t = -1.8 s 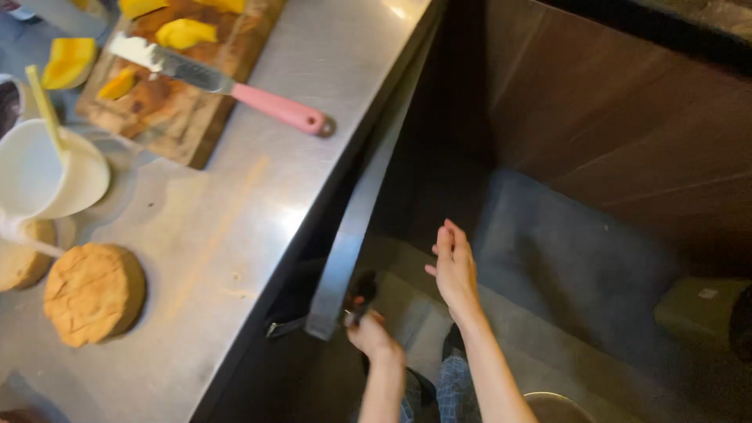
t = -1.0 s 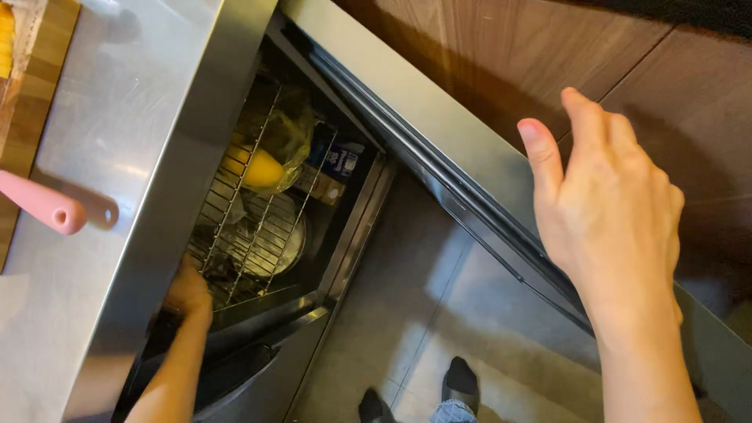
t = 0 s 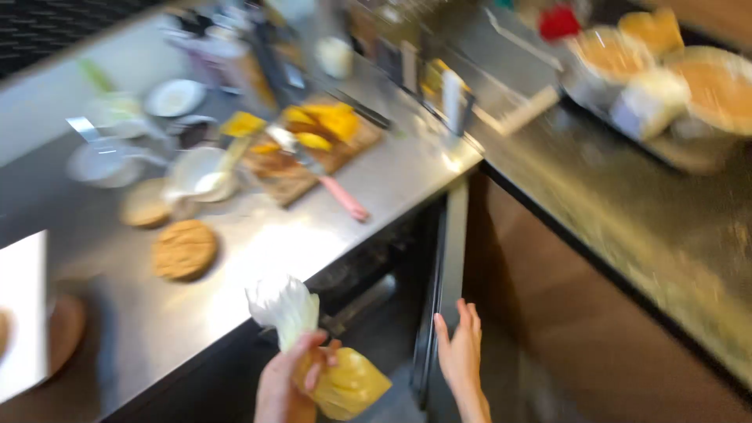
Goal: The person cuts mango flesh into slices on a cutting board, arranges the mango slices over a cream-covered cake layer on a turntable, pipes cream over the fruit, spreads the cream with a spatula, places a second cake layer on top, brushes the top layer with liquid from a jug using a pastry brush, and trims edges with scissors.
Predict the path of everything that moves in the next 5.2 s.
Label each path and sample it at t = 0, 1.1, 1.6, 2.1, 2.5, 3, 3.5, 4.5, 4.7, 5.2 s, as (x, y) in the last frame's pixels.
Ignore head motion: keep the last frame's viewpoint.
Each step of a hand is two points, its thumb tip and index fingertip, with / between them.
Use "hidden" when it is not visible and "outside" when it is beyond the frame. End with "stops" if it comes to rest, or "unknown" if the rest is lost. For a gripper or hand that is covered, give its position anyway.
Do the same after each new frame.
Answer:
piping bag of cream: (323, 358) outside outside outside outside outside outside outside outside (30, 189)
square white cake board: (18, 311) (18, 311) (1, 348) (48, 340) (51, 343) (66, 334) (42, 335) (102, 328) (99, 330) (86, 337)
cake layer with mango and cream: hidden outside outside (10, 337) (29, 321) (33, 300) (10, 295) (81, 283) (69, 284) (60, 298)
round dark grey turntable: (41, 335) (41, 335) (20, 340) (50, 333) (61, 337) (73, 338) (51, 347) (110, 344) (107, 345) (95, 362)
left hand: (302, 335)/(321, 342) outside outside outside outside outside outside outside outside outside
right hand: (437, 321)/(457, 304) outside outside outside outside outside outside outside outside (28, 192)/(43, 161)

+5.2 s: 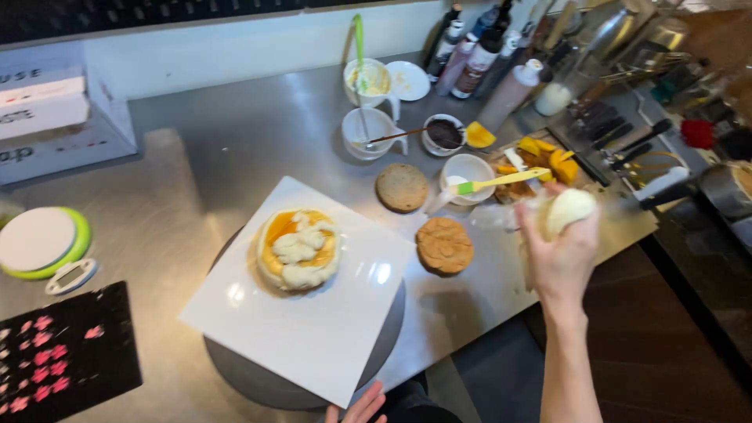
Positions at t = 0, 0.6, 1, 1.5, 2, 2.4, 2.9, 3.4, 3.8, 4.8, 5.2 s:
piping bag of cream: (558, 217) (522, 233) stops
pink-handled icing spatula: (519, 165) (519, 165) (532, 197) (498, 192) (387, 307) (421, 340) (466, 356) (444, 323) (408, 328) (415, 246) (456, 274)
square white cake board: (303, 288) (272, 292) (318, 288) (309, 290) (309, 300) (317, 307) (325, 298) (331, 293) (328, 284) (331, 284) (332, 297)
cake layer with mango and cream: (297, 249) (243, 267) (289, 262) (273, 269) (282, 304) (312, 322) (353, 299) (360, 268) (349, 254) (347, 250) (359, 276)
round dark grey turntable: (303, 311) (287, 314) (326, 298) (326, 298) (322, 294) stops
left hand: (331, 396)/(357, 377) (366, 353)/(346, 330) (389, 370)/(370, 353) (325, 393)/(324, 383) outside/(264, 397) outside/(258, 387) outside/(325, 399) (241, 417)/(294, 381) outside/(322, 391) outside/(253, 381) outside/(283, 393)
right hand: (520, 209)/(550, 192) (497, 227)/(500, 240) (545, 223)/(549, 213) (527, 227)/(514, 210) (414, 328)/(388, 305) (453, 363)/(424, 342) (497, 381)/(471, 356) (463, 354)/(448, 323) (430, 361)/(413, 329) (434, 272)/(417, 249) (487, 284)/(458, 272)

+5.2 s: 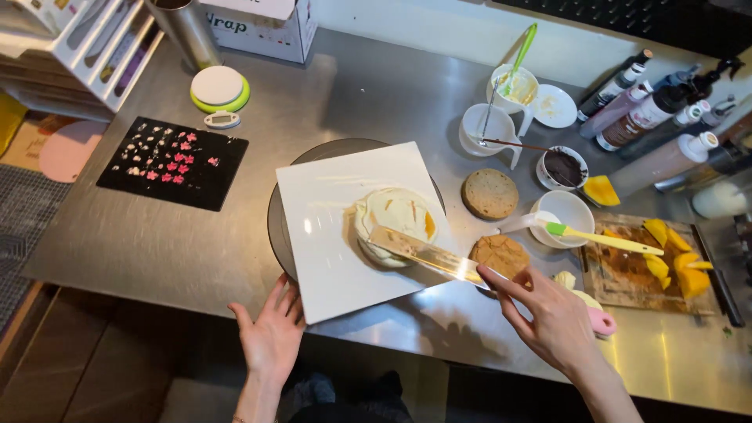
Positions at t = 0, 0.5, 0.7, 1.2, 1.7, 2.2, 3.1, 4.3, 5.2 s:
pink-handled icing spatula: (482, 275) (439, 240) (442, 258) (466, 168) (299, 131) (274, 141) (335, 120) (365, 145) (357, 182)
square white cake board: (367, 229) (361, 234) (361, 229) (353, 227) (350, 236) (358, 227) (376, 219) (369, 245) (348, 233)
cake layer with mango and cream: (397, 227) (361, 244) (352, 238) (346, 238) (350, 241) (341, 214) (369, 186) (392, 217) (376, 229)
left hand: (225, 304)/(288, 274) (246, 333)/(299, 285) (235, 332)/(288, 282) (218, 306)/(280, 267) (220, 310)/(285, 271) (269, 294)/(313, 276) (284, 300)/(331, 274) (441, 315)/(413, 285) (333, 322)/(326, 285)
right hand: (506, 297)/(483, 267) (462, 254)/(441, 236) (462, 268)/(439, 254) (489, 173)/(464, 161) (296, 166)/(310, 149) (266, 183)/(290, 171) (350, 128)/(342, 129) (376, 177)/(380, 167) (390, 181)/(352, 194)

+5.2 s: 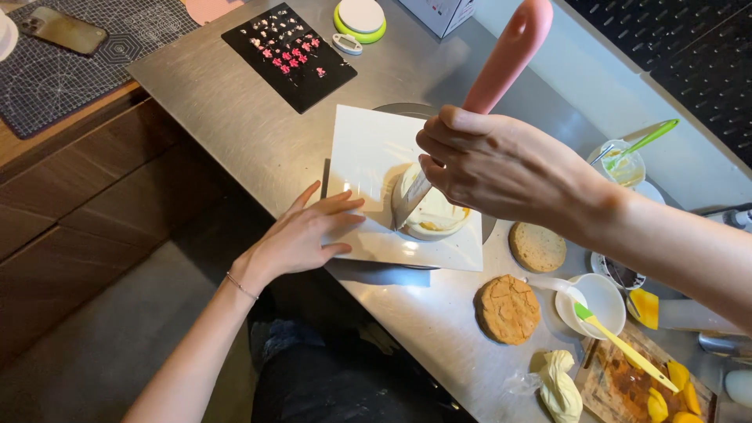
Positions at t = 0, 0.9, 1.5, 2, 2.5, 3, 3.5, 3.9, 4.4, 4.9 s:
pink-handled icing spatula: (458, 135) (429, 114) (420, 75) (466, 82) (619, 145) (531, 252) (485, 256) (520, 244) (550, 227) (512, 232)
square white cake board: (405, 190) (405, 179) (424, 180) (438, 176) (440, 194) (440, 212) (442, 199) (440, 201) (435, 207) (420, 199)
cake layer with mango and cream: (431, 202) (406, 190) (406, 158) (427, 146) (452, 157) (460, 177) (457, 166) (455, 168) (453, 171) (440, 167)
left hand: (349, 254)/(361, 221) (399, 296)/(391, 264) (429, 258)/(417, 236) (391, 220)/(387, 207) (390, 206)/(387, 194) (394, 230)/(395, 212) (397, 251)/(402, 220) (394, 249)/(400, 221) (383, 229)/(385, 203) (361, 203)/(367, 181)
right hand: (486, 152)/(447, 143) (457, 133)/(422, 128) (447, 99)/(414, 92) (466, 122)/(443, 96) (625, 167)/(611, 130) (526, 267)/(533, 249) (483, 274)/(489, 249) (512, 258)/(521, 239) (549, 243)/(551, 219) (519, 246)/(514, 222)

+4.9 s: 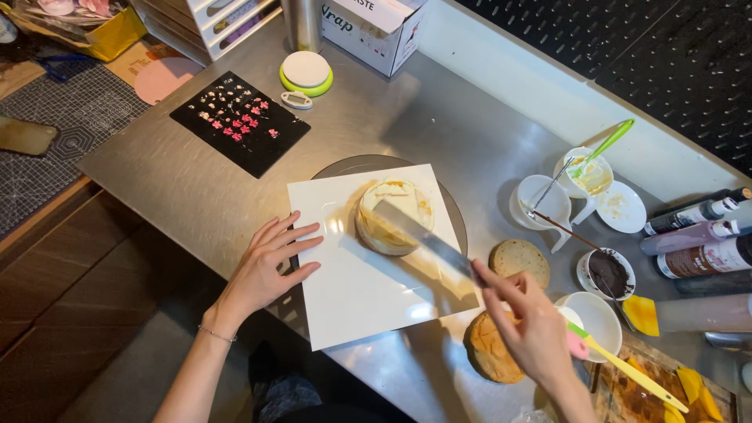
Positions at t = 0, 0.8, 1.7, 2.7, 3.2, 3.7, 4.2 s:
pink-handled icing spatula: (476, 273) (512, 255) (502, 233) (472, 273) (452, 282) (397, 306) (415, 325)
square white cake board: (378, 253) (371, 244) (368, 245) (377, 246) (369, 248) (374, 240) (369, 225)
cake layer with mango and cream: (394, 216) (400, 222) (400, 229) (393, 216) (381, 209) (372, 208) (359, 220)
round dark grey turntable: (380, 239) (380, 240) (381, 241) (373, 240) (366, 240) (363, 235) (358, 233)
left hand: (318, 268)/(322, 244) (316, 260)/(318, 244) (325, 283)/(324, 250) (363, 336)/(354, 296) (362, 333)/(366, 309) (301, 303)/(313, 280) (285, 256)/(298, 235)
right hand: (485, 288)/(477, 261) (518, 274)/(506, 247) (511, 247)/(500, 225) (477, 297)/(475, 265) (456, 311)/(455, 279) (395, 329)/(403, 298) (405, 345)/(419, 318)

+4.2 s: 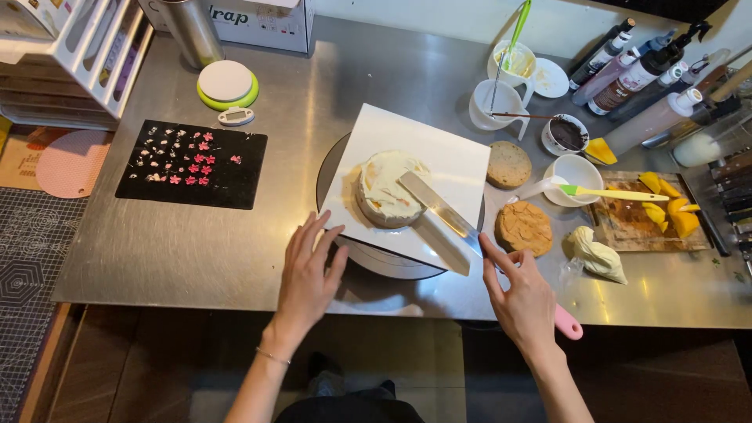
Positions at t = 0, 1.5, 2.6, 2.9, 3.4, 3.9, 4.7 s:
pink-handled icing spatula: (483, 244) (487, 231) (470, 260) (445, 284) (412, 91) (388, 117) (391, 120)
square white cake board: (405, 188) (400, 212) (409, 186) (400, 190) (393, 193) (406, 199) (426, 207)
cake layer with mango and cream: (394, 188) (416, 176) (395, 191) (404, 196) (416, 200) (413, 204) (412, 181)
round dark grey turntable: (399, 200) (401, 204) (402, 199) (402, 198) (404, 202) (409, 205) (418, 204)
left hand: (351, 253)/(346, 231) (376, 280)/(370, 263) (345, 252)/(343, 232) (385, 291)/(382, 266) (443, 312)/(435, 276) (399, 290)/(392, 269) (451, 270)/(436, 261)
right hand: (485, 263)/(482, 238) (488, 249)/(486, 225) (471, 279)/(470, 252) (454, 302)/(446, 274) (401, 132)/(416, 111) (399, 150)/(403, 144) (416, 139)/(403, 136)

